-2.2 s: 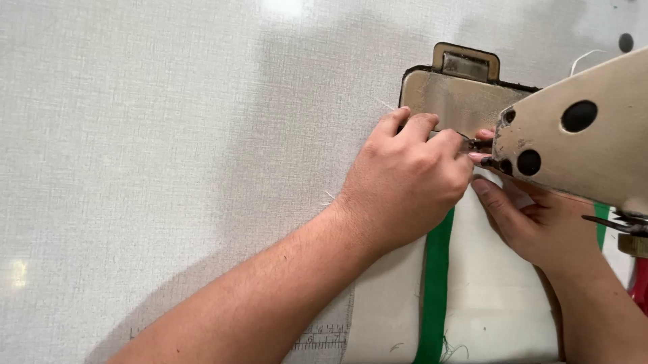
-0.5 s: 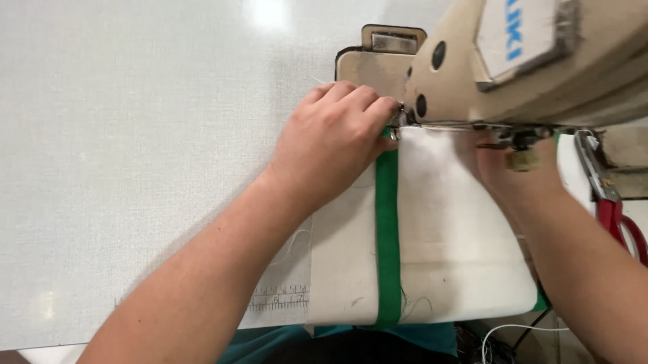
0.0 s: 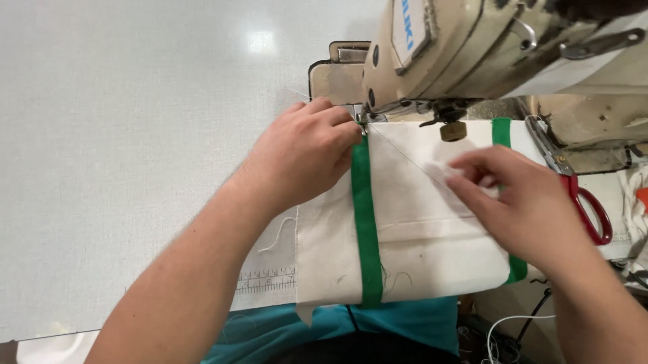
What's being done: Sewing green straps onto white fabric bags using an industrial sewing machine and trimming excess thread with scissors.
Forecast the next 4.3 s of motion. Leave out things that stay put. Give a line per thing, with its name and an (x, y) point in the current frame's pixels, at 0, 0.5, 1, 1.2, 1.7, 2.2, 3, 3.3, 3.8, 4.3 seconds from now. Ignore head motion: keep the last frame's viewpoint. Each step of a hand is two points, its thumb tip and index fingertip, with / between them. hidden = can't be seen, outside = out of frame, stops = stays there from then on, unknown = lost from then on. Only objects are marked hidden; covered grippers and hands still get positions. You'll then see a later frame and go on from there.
left hand: (349, 151)/(346, 150) (356, 191)/(353, 156) (362, 192)/(356, 155) (363, 195)/(356, 153) (370, 206)/(352, 158) (370, 206)/(354, 156) (400, 324)/(379, 291) (384, 315)/(371, 315) (363, 305)/(351, 289) (363, 234)/(357, 209)
right hand: (449, 180)/(451, 174) (376, 153)/(377, 147) (402, 149)/(407, 117) (389, 191)/(389, 141) (622, 152)/(628, 144) (609, 165)/(611, 149) (387, 300)/(392, 280) (479, 355)/(472, 322) (411, 255)/(416, 219) (372, 262)/(367, 255)

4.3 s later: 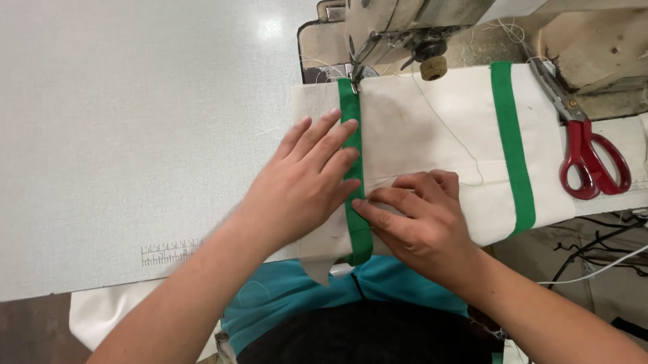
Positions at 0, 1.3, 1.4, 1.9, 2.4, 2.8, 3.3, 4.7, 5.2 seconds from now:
white fabric bag panel with green straps: (430, 184) (429, 175) (427, 168) (433, 149) (426, 153) (436, 144) (436, 144) (446, 169) (447, 162)
red-handled scissors: (578, 125) (578, 125) (578, 125) (578, 125) (600, 157) (491, 113) (541, 113) (587, 133) (587, 133)
left hand: (356, 186)/(348, 161) (365, 171)/(348, 121) (364, 160)/(345, 112) (341, 28)/(330, 21) (357, 6)/(360, 4) outside outside (343, 252)/(333, 221) (347, 218)/(345, 188)
right hand: (363, 211)/(357, 202) (382, 203)/(365, 155) (381, 194)/(364, 145) (523, 140)/(519, 114) (587, 187)/(610, 205) (471, 128)/(489, 116) (544, 119)/(514, 117) (436, 187)/(428, 175) (387, 209)/(372, 197)

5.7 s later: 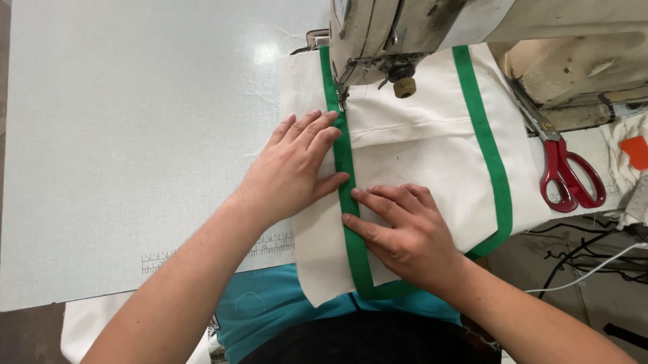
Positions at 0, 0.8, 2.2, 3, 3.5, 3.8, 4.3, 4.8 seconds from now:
white fabric bag panel with green straps: (410, 160) (411, 149) (402, 123) (405, 130) (405, 120) (396, 96) (389, 75) (386, 70)
left hand: (342, 177)/(335, 134) (353, 195)/(334, 141) (352, 239)/(329, 171) (347, 243)/(344, 171) (356, 227)/(343, 159) (353, 208)/(341, 142) (347, 188)/(334, 124) (346, 196)/(337, 128)
right hand: (355, 229)/(341, 217) (367, 239)/(352, 181) (367, 231)/(349, 207) (366, 231)/(357, 195) (365, 236)/(356, 173) (364, 218)/(353, 156) (357, 191)/(362, 143) (358, 199)/(343, 165)

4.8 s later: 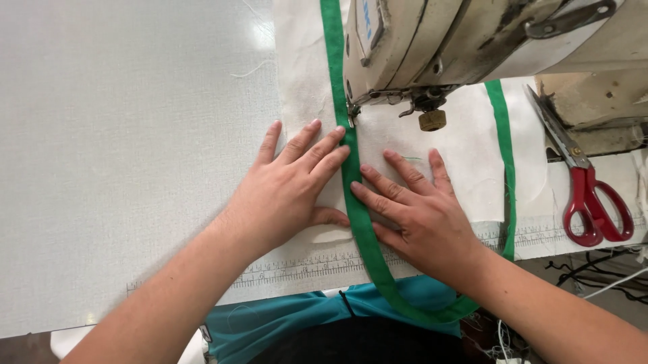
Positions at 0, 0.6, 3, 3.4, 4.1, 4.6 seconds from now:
white fabric bag panel with green straps: (410, 91) (414, 83) (394, 29) (388, 44) (259, 69) (261, 62)
left hand: (354, 222)/(347, 145) (361, 209)/(347, 150) (353, 139)/(344, 74) (322, 22)/outside (332, 159)/(344, 136) (329, 164)/(342, 139)
right hand: (366, 224)/(352, 188) (384, 260)/(369, 225) unknown

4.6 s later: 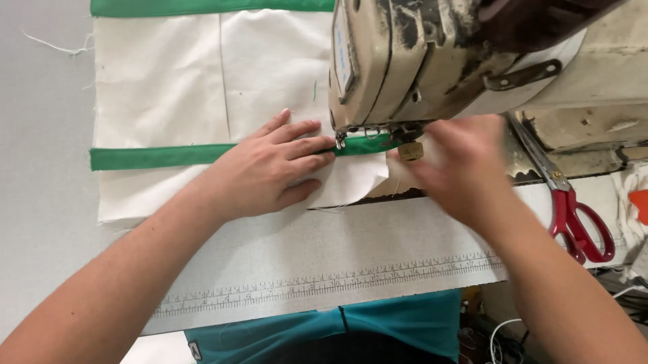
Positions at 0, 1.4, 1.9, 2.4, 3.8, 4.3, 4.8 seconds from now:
white fabric bag panel with green straps: (253, 86) (245, 68) (244, 80) (238, 89) (246, 69) (242, 64) (237, 193)
left hand: (320, 185)/(333, 160) (319, 172)/(334, 143) (319, 173)/(335, 144) (319, 172)/(331, 144) (320, 168)/(335, 141) (319, 168)/(335, 138) (222, 280)/(191, 250)

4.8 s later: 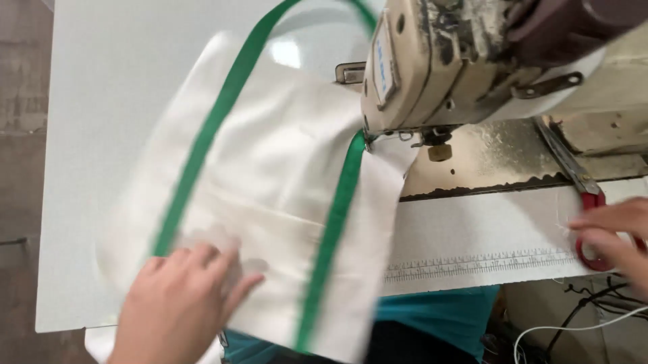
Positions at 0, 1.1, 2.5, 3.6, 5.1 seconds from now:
white fabric bag panel with green straps: (268, 192) (286, 241) (288, 221) (297, 222) (287, 163)
left hand: (255, 271)/(227, 243) (363, 279)/(350, 213) (304, 263)/(315, 266) (379, 254)/(362, 200) (381, 268)/(364, 202)
right hand: (562, 228)/(548, 222) (384, 274)/(381, 227) (384, 283)/(379, 237) (391, 273)/(380, 224) (402, 287)/(388, 267)

